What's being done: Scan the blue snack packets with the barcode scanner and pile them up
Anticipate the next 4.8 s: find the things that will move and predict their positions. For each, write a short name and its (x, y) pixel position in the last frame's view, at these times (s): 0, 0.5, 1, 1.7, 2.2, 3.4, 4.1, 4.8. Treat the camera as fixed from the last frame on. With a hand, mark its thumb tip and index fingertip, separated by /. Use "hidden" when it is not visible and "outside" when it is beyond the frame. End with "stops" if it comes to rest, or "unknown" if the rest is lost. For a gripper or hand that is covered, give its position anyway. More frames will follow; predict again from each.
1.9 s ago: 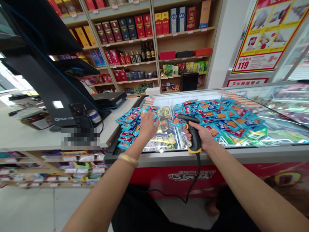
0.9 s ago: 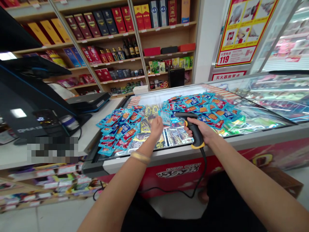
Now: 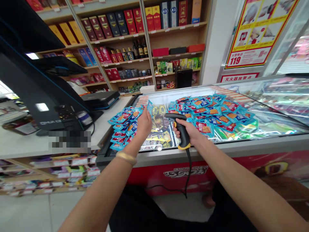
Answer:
black and yellow barcode scanner: (182, 128) (161, 130) (204, 125) (223, 124) (221, 126) (164, 124) (195, 118) (219, 121)
blue snack packet: (150, 108) (123, 118) hidden hidden hidden hidden hidden hidden
blue snack packet: hidden hidden hidden (198, 122) (188, 115) (133, 113) hidden hidden
left hand: (149, 110)/(151, 108) (134, 124)/(132, 116) (182, 128)/(182, 115) (201, 127)/(198, 117) (182, 111)/(183, 123) (137, 115)/(133, 109) (177, 122)/(173, 111) (194, 132)/(199, 124)
right hand: (174, 120)/(175, 125) (154, 122)/(154, 127) (197, 117)/(197, 121) (217, 115)/(216, 118) (213, 116)/(212, 121) (158, 116)/(158, 120) (189, 110)/(189, 115) (214, 111)/(213, 116)

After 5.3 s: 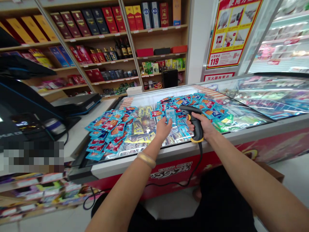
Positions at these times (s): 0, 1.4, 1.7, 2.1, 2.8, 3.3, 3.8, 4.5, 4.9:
black and yellow barcode scanner: (196, 121) (150, 122) (149, 121) (172, 108) (172, 109) (172, 109) (170, 111) (166, 111) (138, 120)
blue snack packet: (170, 117) (107, 121) hidden hidden hidden hidden hidden hidden hidden
blue snack packet: hidden hidden hidden (156, 115) (156, 116) (156, 118) (152, 112) (146, 104) (109, 116)
left hand: (170, 119)/(168, 124) (118, 118)/(116, 115) (121, 118)/(116, 112) (156, 119)/(152, 109) (158, 121)/(155, 112) (157, 123)/(153, 114) unknown
right hand: (189, 113)/(189, 117) (144, 114)/(144, 119) (144, 114)/(142, 118) (167, 100)/(166, 104) (166, 101)/(167, 106) (167, 102)/(167, 106) (164, 105)/(164, 109) (160, 104)/(160, 109) (132, 112)/(132, 117)

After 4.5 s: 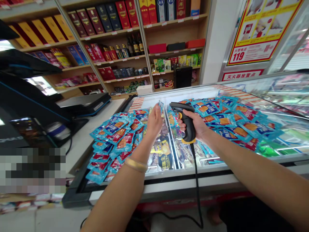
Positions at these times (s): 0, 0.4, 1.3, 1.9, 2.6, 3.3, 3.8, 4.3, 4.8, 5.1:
black and yellow barcode scanner: (187, 120) (151, 129) (205, 110) (204, 110) (198, 119) (174, 118) (150, 128) (192, 114) (225, 102) (221, 105)
blue snack packet: (160, 108) (117, 120) hidden hidden hidden hidden hidden hidden hidden hidden
blue snack packet: hidden hidden (184, 122) (179, 117) (173, 113) (137, 104) (115, 124) hidden hidden hidden
blue snack packet: hidden hidden hidden hidden hidden hidden hidden hidden (204, 109) (200, 117)
left hand: (159, 105)/(161, 104) (122, 119)/(118, 115) (186, 130)/(185, 124) (174, 117)/(175, 121) (173, 115)/(174, 114) (134, 110)/(134, 104) (124, 126)/(123, 118) (168, 117)/(163, 106) (207, 117)/(201, 102) (203, 125)/(197, 111)
right hand: (180, 110)/(179, 116) (144, 118)/(144, 125) (199, 100)/(198, 105) (198, 100)/(197, 107) (188, 109)/(189, 115) (167, 108)/(167, 114) (143, 119)/(143, 125) (185, 103)/(184, 109) (223, 90)/(219, 97) (217, 93)/(213, 100)

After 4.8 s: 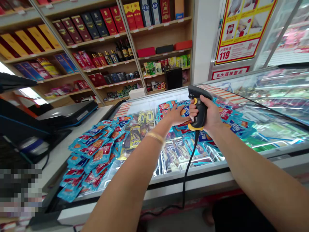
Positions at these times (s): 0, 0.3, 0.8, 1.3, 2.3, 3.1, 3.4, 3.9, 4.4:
black and yellow barcode scanner: (201, 105) (197, 108) (194, 111) (185, 123) (174, 127) (138, 137) (169, 121) (177, 120) (172, 126)
blue snack packet: (186, 112) (182, 121) (167, 124) (152, 119) (137, 114) (100, 136) hidden hidden hidden
left hand: (190, 119)/(184, 105) (185, 128)/(180, 114) (172, 128)/(166, 117) (146, 113)/(157, 115) (136, 111)/(142, 109) (110, 129)/(105, 119) (149, 127)/(148, 114) (151, 122)/(155, 117) unknown
right hand: (198, 94)/(194, 101) (192, 97)/(190, 104) (188, 102)/(186, 108) (176, 114)/(176, 119) (165, 118)/(165, 125) (129, 127)/(129, 135) (160, 111)/(160, 117) (168, 109)/(168, 114) (163, 116)/(163, 123)

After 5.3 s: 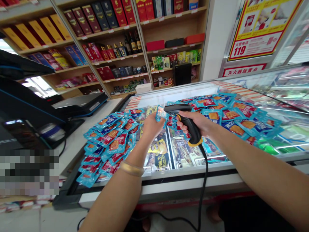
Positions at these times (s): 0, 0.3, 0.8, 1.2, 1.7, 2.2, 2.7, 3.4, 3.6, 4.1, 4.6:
black and yellow barcode scanner: (187, 121) (187, 120) (149, 127) (150, 128) (187, 114) (208, 109) (209, 107) (204, 114) (203, 113) (201, 114) (155, 130)
blue snack packet: (162, 114) (155, 110) (108, 124) hidden hidden hidden hidden hidden hidden hidden hidden
blue snack packet: hidden hidden hidden hidden hidden (188, 117) (187, 114) (171, 105) (172, 105) (167, 104) (111, 126)
left hand: (162, 119)/(163, 119) (156, 115)/(158, 109) (123, 126)/(117, 117) (121, 122)/(112, 113) (167, 118)/(159, 106) (198, 126)/(189, 111) (186, 117)/(188, 113) (173, 110)/(171, 107) (173, 110)/(174, 107) (166, 108)/(169, 103) (121, 129)/(121, 120)
right hand: (176, 113)/(179, 119) (177, 110)/(178, 116) (141, 117)/(142, 124) (141, 119)/(142, 125) (178, 103)/(178, 109) (200, 98)/(200, 104) (203, 95)/(200, 102) (196, 103)/(194, 109) (195, 103)/(194, 109) (193, 103)/(193, 110) (147, 119)/(147, 126)

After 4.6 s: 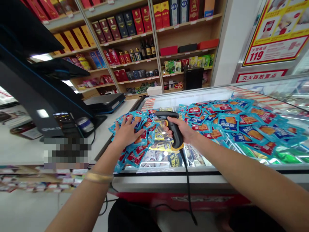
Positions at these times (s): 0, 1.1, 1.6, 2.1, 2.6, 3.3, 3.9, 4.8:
black and yellow barcode scanner: (173, 128) (221, 109) (217, 112) (213, 117) (212, 117) (188, 119) (165, 126) (222, 110)
blue snack packet: hidden (193, 108) (186, 107) (184, 110) (185, 110) (146, 109) (130, 123) hidden
left hand: (141, 126)/(140, 117) (201, 110)/(190, 105) (184, 110)/(187, 114) (184, 110)/(180, 118) (183, 112)/(184, 116) (145, 112)/(147, 103) (140, 126)/(138, 115) (199, 116)/(192, 109)
right hand: (166, 117)/(166, 123) (215, 99)/(214, 105) (211, 102)/(210, 107) (205, 107)/(205, 112) (204, 107)/(205, 114) (181, 110)/(181, 115) (159, 117)/(159, 123) (215, 98)/(214, 104)

